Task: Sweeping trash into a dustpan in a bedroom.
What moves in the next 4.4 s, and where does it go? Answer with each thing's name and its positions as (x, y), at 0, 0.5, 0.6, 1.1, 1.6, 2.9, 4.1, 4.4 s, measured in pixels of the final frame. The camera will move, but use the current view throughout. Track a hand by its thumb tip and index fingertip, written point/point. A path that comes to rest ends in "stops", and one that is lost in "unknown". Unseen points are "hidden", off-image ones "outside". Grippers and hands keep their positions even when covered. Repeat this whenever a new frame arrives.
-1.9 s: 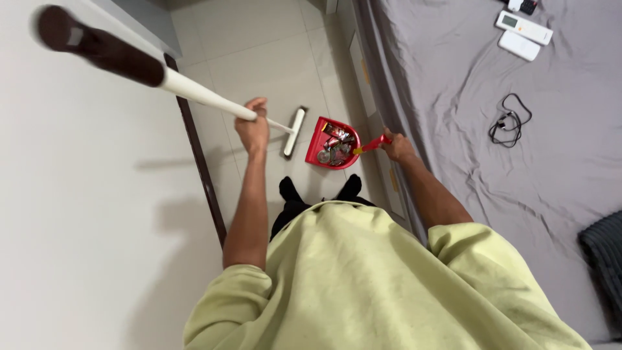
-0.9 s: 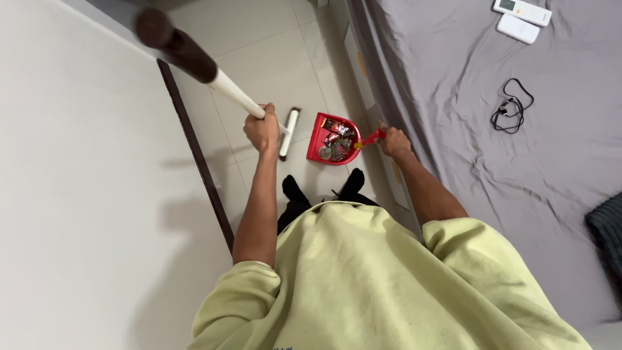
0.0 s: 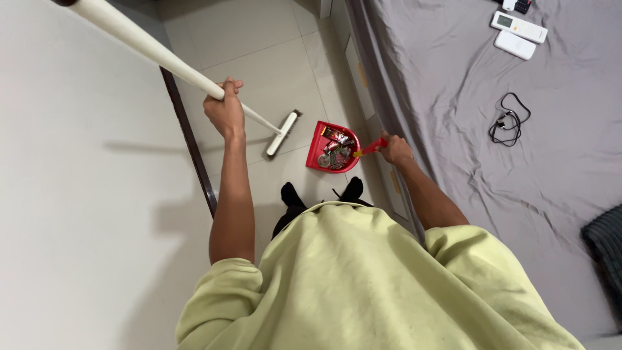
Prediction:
white broom with brown grip: (209, 87) (229, 98) (231, 97) (247, 102) (288, 110) (255, 116) (256, 104) (267, 109)
red long-handled dustpan: (335, 148) (334, 149) (334, 149) (348, 154) (354, 152) (354, 156) stops
left hand: (229, 82)/(239, 87) (247, 94)/(253, 104) (249, 96)/(253, 105) (262, 107)/(265, 116) (296, 115)/(295, 125) (274, 115)/(278, 122) (276, 104)/(281, 108) (276, 110)/(276, 115)
right hand: (375, 149)/(380, 130) (377, 154)/(386, 133) (378, 155)/(384, 140) (396, 160)/(402, 148) (400, 160)/(409, 142) (398, 161)/(404, 141) stops

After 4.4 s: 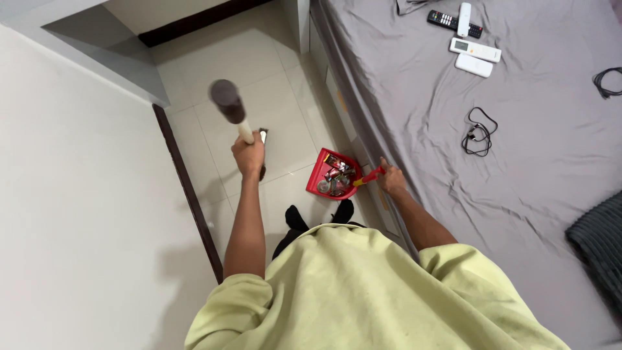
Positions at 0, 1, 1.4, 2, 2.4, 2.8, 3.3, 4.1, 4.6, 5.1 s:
white broom with brown grip: (246, 132) (235, 146) (214, 113) (187, 75) (228, 58) (270, 63) (279, 66) (261, 57) (270, 69) (274, 65)
red long-handled dustpan: (336, 175) (336, 166) (322, 141) (309, 130) (315, 127) (322, 125) stops
left hand: (255, 132)/(256, 137) (247, 138)/(248, 140) (226, 111)/(232, 113) (199, 72)/(203, 68) (237, 62)/(238, 69) (273, 64)/(272, 66) (296, 70)/(297, 73) (277, 57)/(278, 60) (294, 70)/(295, 74) (293, 68)/(297, 62)
right hand: (378, 173)/(381, 154) (379, 160)/(384, 149) (361, 143)/(367, 132) (352, 138)/(360, 130) (352, 139)/(361, 130) (356, 139)/(365, 131) (354, 135)/(361, 128) stops

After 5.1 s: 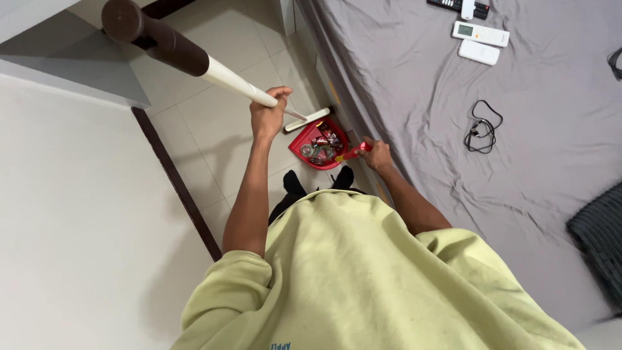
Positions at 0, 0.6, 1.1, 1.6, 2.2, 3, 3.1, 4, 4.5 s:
white broom with brown grip: (261, 96) (263, 47) (283, 70) (268, 82) (263, 80) (269, 94) (274, 96) (182, 120) (109, 105)
red long-handled dustpan: (322, 143) (322, 143) (323, 141) (324, 143) (322, 145) (322, 145) (323, 144) (317, 145) (304, 132)
left hand: (284, 97)/(288, 90) (280, 51)/(281, 43) (294, 76)/(293, 81) (285, 88)/(285, 93) (278, 84)/(285, 79) (283, 90)/(284, 86) (291, 91)/(293, 89) (200, 108)/(200, 99) (125, 90)/(119, 86)
right hand: (355, 151)/(365, 136) (356, 152)/(365, 136) (356, 148)/(365, 133) (354, 146)/(363, 131) (356, 149)/(364, 134) (355, 149)/(364, 132) (354, 147)/(363, 131) (362, 147)/(369, 136) (347, 128)/(353, 116)

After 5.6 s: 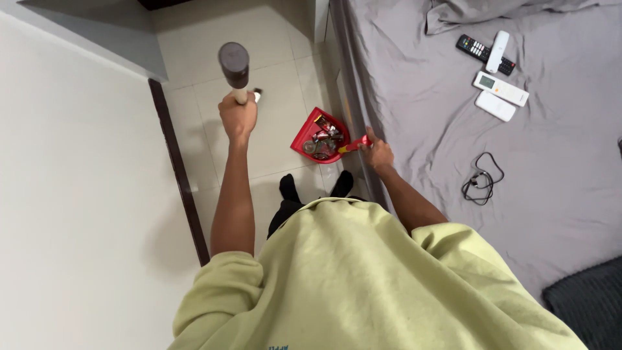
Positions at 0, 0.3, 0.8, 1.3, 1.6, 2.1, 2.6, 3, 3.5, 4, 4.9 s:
white broom with brown grip: (240, 94) (267, 110) (226, 105) (184, 94) (203, 84) (261, 108) (251, 112) (240, 116) (139, 168) (112, 214) (164, 251)
red long-handled dustpan: (323, 137) (326, 140) (327, 144) (319, 148) (317, 149) (316, 150) (314, 154) (313, 154) (311, 154) (295, 155) (281, 166)
left hand: (250, 95)/(251, 103) (282, 109)/(281, 111) (245, 101)/(252, 104) (200, 87)/(206, 93) (218, 87)/(219, 95) (259, 111)/(260, 111) (270, 117)/(271, 120) (259, 116)/(260, 120) (153, 149)/(162, 152) (117, 200)/(128, 199) (170, 236)/(184, 235)
right hand: (358, 145)/(367, 125) (358, 146)/(366, 126) (365, 152)/(374, 131) (354, 151)/(362, 130) (351, 153)/(359, 132) (348, 157)/(356, 136) (343, 158)/(351, 138) (346, 160)/(353, 139) (348, 151)/(352, 132) (346, 151)/(347, 139) (332, 131)/(323, 122)

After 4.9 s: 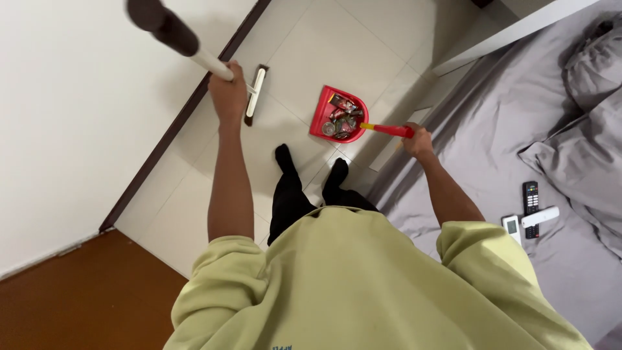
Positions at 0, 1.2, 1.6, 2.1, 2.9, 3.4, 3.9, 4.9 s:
white broom with brown grip: (218, 67) (266, 68) (283, 81) (301, 105) (305, 115) (324, 122) (254, 75) (288, 97)
red long-handled dustpan: (340, 116) (324, 136) (333, 156) (343, 165) (346, 175) (343, 173) (339, 168) (338, 165)
left hand: (235, 61)/(243, 74) (267, 76)/(262, 79) (280, 92)/(280, 92) (310, 117)/(305, 126) (317, 128)/(317, 127) (336, 135)/(335, 134) (276, 87)/(279, 87) (293, 100)/(289, 103)
right hand: (404, 135)/(404, 122) (372, 177)/(381, 169) (383, 189)/(392, 182) (385, 192)/(398, 180) (378, 198)/(392, 185) (374, 200)/(391, 186) (366, 198)/(388, 184) (384, 197)/(392, 188)

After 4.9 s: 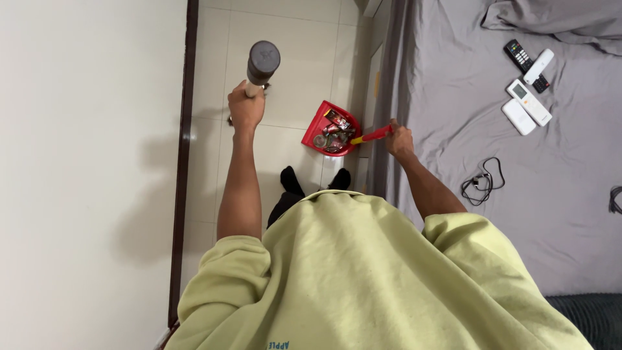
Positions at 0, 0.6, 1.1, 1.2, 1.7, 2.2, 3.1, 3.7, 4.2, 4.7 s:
white broom with brown grip: (253, 87) (269, 77) (240, 77) (229, 75) (208, 72) (252, 80) (200, 64) (252, 80) (247, 85) (225, 66)
left hand: (257, 87)/(257, 92) (283, 79)/(286, 86) (267, 73)/(273, 75) (255, 73)/(262, 71) (231, 71)/(237, 74) (274, 82)/(275, 84) (221, 65)/(228, 66) (271, 79)/(271, 84) (272, 79)/(272, 78) (246, 56)/(252, 67)
right hand: (389, 131)/(390, 119) (389, 127)/(395, 107) (384, 131)/(394, 106) (383, 132)/(394, 107) (383, 135)/(393, 110) (382, 138)/(391, 111) (382, 139)/(392, 112) stops

